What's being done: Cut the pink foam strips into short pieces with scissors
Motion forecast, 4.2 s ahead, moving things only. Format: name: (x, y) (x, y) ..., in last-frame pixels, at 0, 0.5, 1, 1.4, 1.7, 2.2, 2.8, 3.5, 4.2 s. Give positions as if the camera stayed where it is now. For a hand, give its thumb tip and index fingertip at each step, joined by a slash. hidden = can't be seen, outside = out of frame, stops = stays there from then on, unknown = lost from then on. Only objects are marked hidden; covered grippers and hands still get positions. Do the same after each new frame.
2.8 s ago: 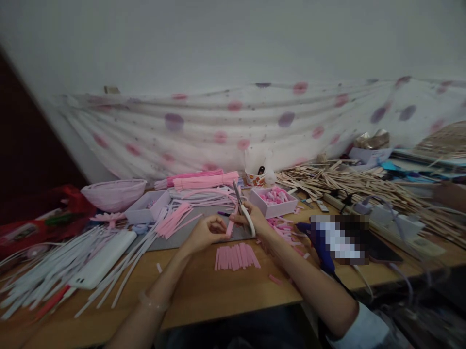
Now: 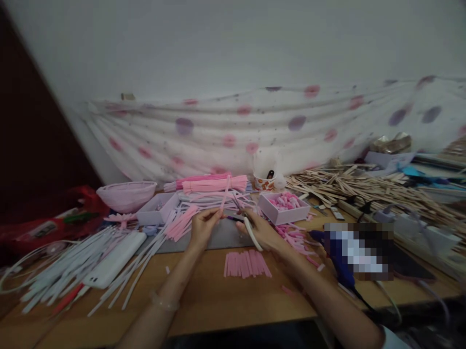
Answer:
white-handled scissors: (246, 222) (244, 229) (243, 230) (243, 229) (266, 239) (283, 253) stops
short pink foam strip: (221, 211) (228, 221) (228, 220) (227, 219) (215, 214) (213, 217) (213, 217) (219, 220) (228, 224)
long pink foam strip: (226, 194) (237, 211) (241, 208) (243, 207) (244, 206) (246, 204) (239, 194) (230, 222) (227, 213)
left hand: (222, 211)/(223, 210) (231, 221)/(233, 222) (229, 220)/(231, 221) (228, 219)/(229, 220) (218, 211)/(219, 213) (216, 211)/(218, 214) (215, 211)/(216, 213) (222, 213)/(222, 218) (229, 218)/(230, 221)
right hand: (236, 226)/(236, 215) (234, 235)/(231, 220) (233, 233)/(240, 233) (235, 230)/(244, 233) (273, 241)/(271, 236) (253, 211)/(248, 210) (241, 199)/(240, 198) (238, 215)/(232, 217) (228, 235)/(222, 209)

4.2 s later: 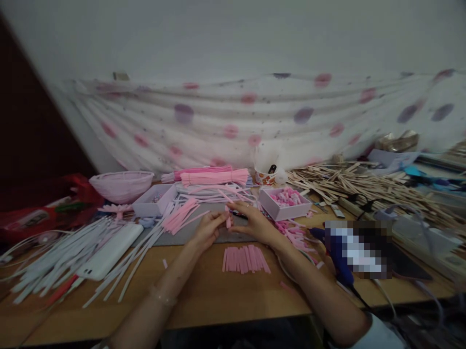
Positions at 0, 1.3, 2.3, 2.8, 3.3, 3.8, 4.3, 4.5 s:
long pink foam strip: (228, 208) (229, 200) (229, 200) (234, 208) (239, 199) (250, 197) (239, 193) (233, 198)
left hand: (229, 213)/(230, 216) (231, 217)/(230, 216) (233, 222)/(231, 217) (237, 224)/(229, 213) (240, 229)/(233, 216) (238, 227)/(231, 217) (234, 224)/(229, 217) (233, 226)/(228, 218)
right hand: (228, 231)/(222, 204) (230, 230)/(226, 209) (228, 235)/(226, 212) (233, 218)/(234, 222) (232, 214)/(230, 213) (251, 199)/(251, 195) (236, 216)/(237, 198) (228, 244)/(224, 210)

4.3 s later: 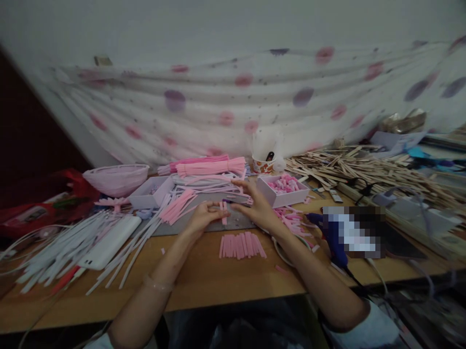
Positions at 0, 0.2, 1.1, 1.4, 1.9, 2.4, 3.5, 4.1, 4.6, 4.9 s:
short pink foam strip: (222, 213) (222, 214) (209, 245) (213, 245) (210, 222) (224, 205) stops
long pink foam strip: (234, 181) (227, 186) (233, 197) (235, 194) (239, 193) (236, 196) (223, 196) stops
short pink foam strip: (226, 213) (226, 214) (213, 247) (216, 246) stops
left hand: (230, 212)/(226, 206) (229, 215)/(225, 207) (222, 249)/(213, 247) (227, 249)/(215, 245) (222, 223)/(216, 222) (229, 200)/(227, 204) (227, 198)/(227, 201) (224, 195)/(223, 197) stops
right hand: (231, 205)/(232, 186) (224, 232)/(219, 200) (226, 219)/(224, 200) (232, 210)/(228, 198) (235, 201)/(231, 200) (233, 199)/(238, 204) (224, 219)/(231, 219) (230, 210)/(232, 213) (233, 214)/(227, 213) (227, 213)/(228, 214)

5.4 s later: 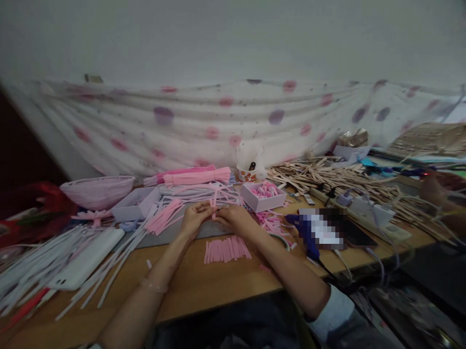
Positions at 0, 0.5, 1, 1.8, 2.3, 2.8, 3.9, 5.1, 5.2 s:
short pink foam strip: (213, 208) (214, 211) (221, 219) (220, 215) stops
long pink foam strip: (215, 200) (214, 204) (221, 208) (225, 206) (226, 205) stops
left hand: (216, 209)/(212, 204) (218, 211)/(211, 204) (227, 220)/(222, 209) (223, 216)/(221, 215) (221, 214)/(217, 211) (221, 213)/(207, 209) (220, 210)/(220, 215) stops
right hand: (213, 221)/(217, 220) (215, 211)/(220, 215) (220, 205)/(223, 210) (220, 202)/(225, 209) stops

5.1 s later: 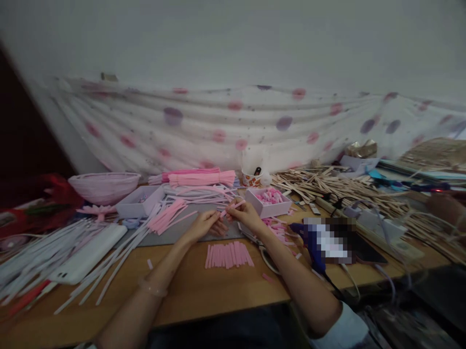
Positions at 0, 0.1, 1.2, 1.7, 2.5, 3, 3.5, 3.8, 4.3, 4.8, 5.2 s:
short pink foam strip: (222, 215) (225, 216) (225, 213) (225, 218) (223, 223) (221, 224) (217, 226) (216, 226) (216, 226) (217, 224) (223, 215)
long pink foam strip: (232, 208) (234, 208) (233, 208) (233, 210) (232, 214) (228, 215) (224, 217) (224, 217) (224, 217) (224, 214) (231, 208)
left hand: (224, 212)/(223, 221) (224, 212)/(224, 221) (226, 219)/(224, 211) (227, 222)/(225, 218) (226, 220)/(225, 222) (226, 221)/(226, 226) (224, 222)/(224, 228) (224, 222)/(225, 226) (223, 222)/(222, 229) (220, 221)/(224, 225) (224, 220)/(226, 214)

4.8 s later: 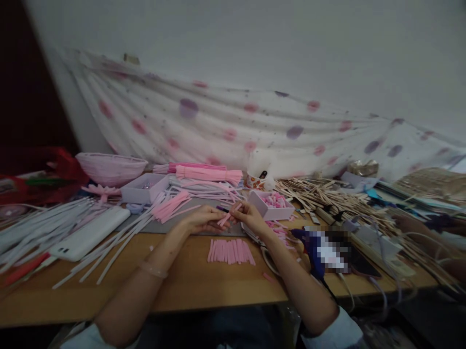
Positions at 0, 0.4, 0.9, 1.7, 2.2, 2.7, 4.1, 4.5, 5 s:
short pink foam strip: (224, 220) (230, 212) (233, 208) (231, 200) (236, 206) (231, 201) (232, 207) (232, 209) (223, 220)
long pink foam strip: (232, 211) (239, 206) (242, 205) (237, 198) (244, 204) (240, 199) (242, 203) (240, 206) (233, 214)
left hand: (228, 217)/(230, 222) (232, 217)/(232, 212) (218, 198)/(216, 208) (227, 204)/(225, 203) (230, 210)/(231, 210) (228, 205)/(228, 205) (229, 212)/(226, 210) (231, 214)/(229, 207) (231, 220)/(230, 222)
right hand: (230, 212)/(234, 213) (237, 204)/(239, 207) (239, 202)/(242, 205) (240, 199)/(239, 202) (238, 202)/(236, 205) (243, 200)/(239, 197) (240, 202)/(241, 204) (235, 209)/(238, 210) (228, 216)/(231, 217)

